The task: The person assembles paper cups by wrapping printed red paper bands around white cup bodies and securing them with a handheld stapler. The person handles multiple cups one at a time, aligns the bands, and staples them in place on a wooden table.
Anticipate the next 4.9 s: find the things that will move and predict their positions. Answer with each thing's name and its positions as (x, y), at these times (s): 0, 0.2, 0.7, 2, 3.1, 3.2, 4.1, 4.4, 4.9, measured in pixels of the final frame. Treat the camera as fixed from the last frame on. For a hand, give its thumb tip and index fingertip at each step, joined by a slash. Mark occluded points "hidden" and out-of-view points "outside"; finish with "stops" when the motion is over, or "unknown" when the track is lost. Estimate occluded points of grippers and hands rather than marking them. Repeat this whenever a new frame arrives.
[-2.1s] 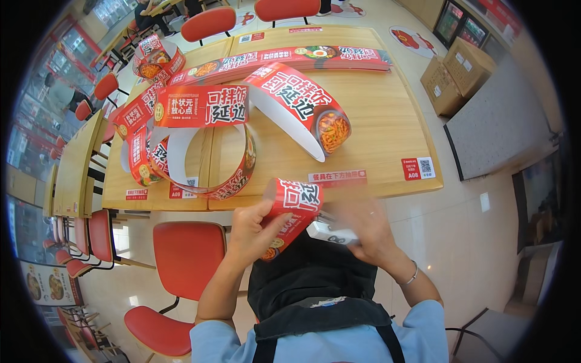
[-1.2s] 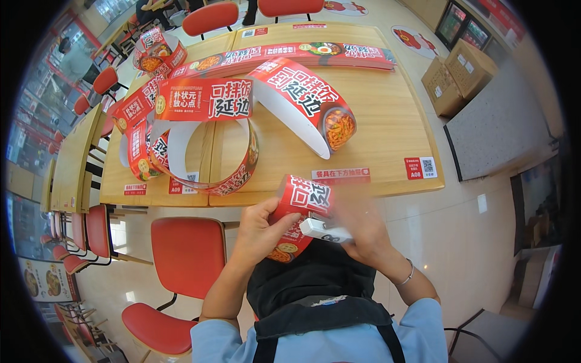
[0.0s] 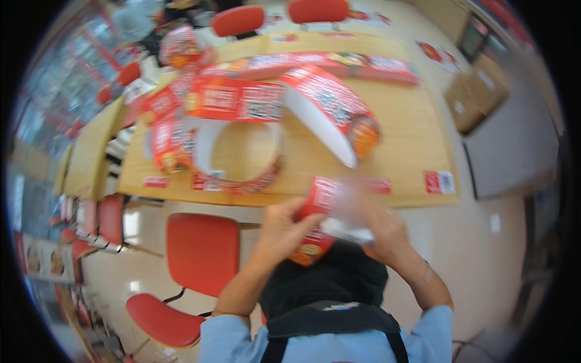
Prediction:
white handheld stapler: (347, 231) (361, 220) (353, 213) (414, 150) stops
red printed paper band: (316, 220) (326, 218) (318, 215) outside (201, 85) (200, 83) (245, 60) stops
red printed paper band: hidden hidden hidden hidden (314, 63) (314, 63) outside (476, 62) (450, 235)
right hand: (363, 235)/(362, 208) (366, 229)/(368, 203) (352, 228)/(360, 205) (421, 134)/(431, 115) (336, 75)/(337, 63) (338, 73)/(338, 63) (397, 9)/(394, 8) (430, 202)/(453, 178) (507, 263)/(510, 259)

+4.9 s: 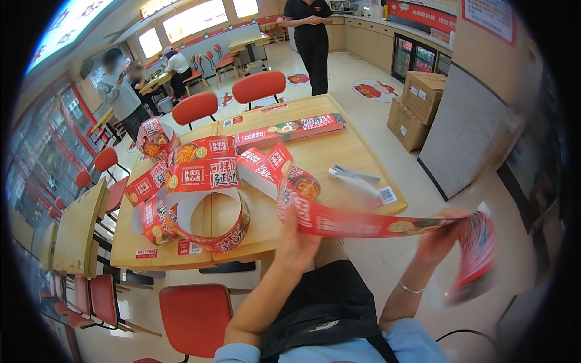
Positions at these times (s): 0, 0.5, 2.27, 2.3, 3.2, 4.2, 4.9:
red printed paper band: (381, 225) (318, 285) (301, 243) stops
left hand: (288, 208)/(300, 195) (185, 222)/(193, 222) (280, 241)/(295, 229) (280, 239)/(295, 228) (282, 230)/(295, 219) (296, 234)/(298, 217) (300, 235)/(300, 217)
right hand: (465, 222)/(465, 217) (455, 199)/(446, 194) (314, 257)/(320, 254) (315, 256)/(320, 253) (316, 242)/(322, 245) (315, 234)/(322, 233) (317, 233)/(325, 232)

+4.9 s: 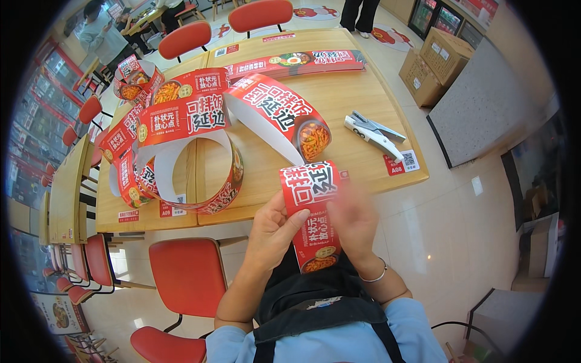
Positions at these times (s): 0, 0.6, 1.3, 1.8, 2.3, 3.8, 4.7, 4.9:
white handheld stapler: (374, 133) (374, 133) (374, 133) (374, 133) (366, 127) (337, 233) (328, 238) (328, 238)
red printed paper band: (312, 216) (304, 219) (315, 218) (325, 223) (294, 217) (289, 223) (298, 228) (297, 228)
left hand: (308, 211)/(309, 185) (301, 212)/(300, 183) (311, 208)/(312, 204) (319, 215)/(321, 206) (289, 203)/(291, 197) (285, 217)/(284, 211) (296, 225)/(295, 219) (295, 226)/(295, 219)
right hand: (328, 206)/(339, 207) (317, 209)/(318, 196) (327, 204)/(326, 189) (330, 204)/(333, 186) (375, 147)/(382, 125) (348, 246)/(341, 213) (335, 247)/(331, 219) (332, 247)/(330, 220)

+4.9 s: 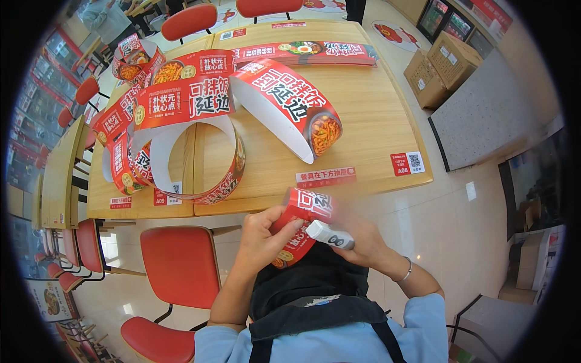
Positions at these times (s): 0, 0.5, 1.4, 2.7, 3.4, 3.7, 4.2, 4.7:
white handheld stapler: (330, 236) (330, 234) (332, 236) (386, 174) (380, 123) stops
red printed paper band: (301, 225) (301, 224) (303, 225) (298, 226) (113, 72) (136, 113) (131, 115) (125, 117)
red printed paper band: hidden hidden hidden hidden (286, 38) (286, 38) (260, 40) outside
left hand: (300, 223)/(299, 215) (301, 223)/(302, 211) (303, 228)/(305, 216) (300, 217)/(300, 201) (108, 71)/(109, 60) (122, 122)/(124, 100) (129, 129)/(120, 84) (184, 76)/(208, 58)
right hand: (334, 245)/(334, 218) (332, 243)/(335, 216) (332, 246)/(333, 220) (388, 195)/(394, 170) (353, 71)/(357, 50) (296, 66)/(289, 46) (302, 64)/(294, 50) outside

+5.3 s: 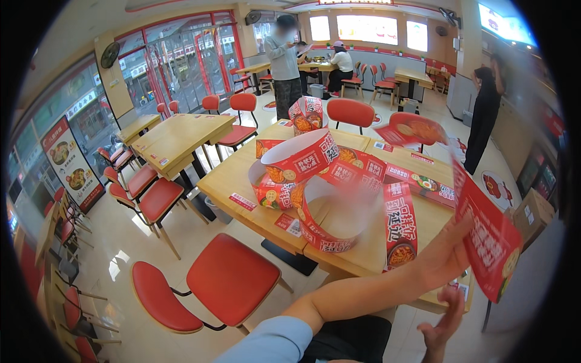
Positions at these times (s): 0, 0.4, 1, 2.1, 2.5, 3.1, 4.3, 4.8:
white handheld stapler: (456, 262) (456, 262) (456, 262) (456, 262) (456, 262) (456, 262) (459, 252) (399, 307)
red printed paper band: (481, 227) (421, 297) (406, 292) (401, 274) (407, 272) (407, 269) (385, 268) (397, 265)
left hand: (466, 218)/(476, 208) (354, 241)/(362, 239) (364, 293)/(358, 287) (379, 296)/(385, 285) (375, 267)/(386, 273) (385, 280)/(392, 269) (376, 272)/(379, 268) (376, 270)/(381, 265)
right hand: (432, 329)/(463, 297) (502, 333)/(507, 326) (407, 293)/(403, 287) (387, 294)/(397, 292) (391, 293)/(396, 296) (396, 288)/(400, 291) (455, 265)/(469, 255) (401, 322)/(411, 298)

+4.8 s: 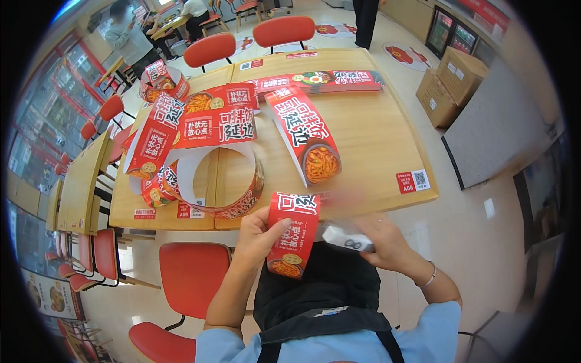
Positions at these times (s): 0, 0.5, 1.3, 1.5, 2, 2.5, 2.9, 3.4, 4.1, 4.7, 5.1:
white handheld stapler: (348, 239) (339, 241) (331, 242) (331, 240) (329, 237) (334, 230) (340, 217) (359, 214) (385, 164) stops
red printed paper band: (292, 234) (291, 237) (300, 238) (299, 238) (297, 236) (299, 240) (293, 245) (298, 241) (133, 17) (163, 90) (171, 73)
left hand: (289, 220)/(292, 209) (289, 229)/(289, 221) (297, 234)/(299, 225) (298, 231)/(299, 224) (298, 228)/(298, 219) (298, 226)/(297, 215) (300, 224)/(300, 216) (301, 210)/(303, 198) outside (153, 109)/(158, 84) (183, 143)/(194, 95)
right hand: (362, 250)/(355, 222) (354, 252)/(346, 224) (344, 247)/(337, 221) (345, 246)/(341, 220) (343, 241)/(337, 215) (345, 237)/(340, 215) (345, 230)/(342, 210) (369, 228)/(364, 203) (362, 98)/(365, 79) (319, 92)/(316, 80) (318, 88)/(317, 80)

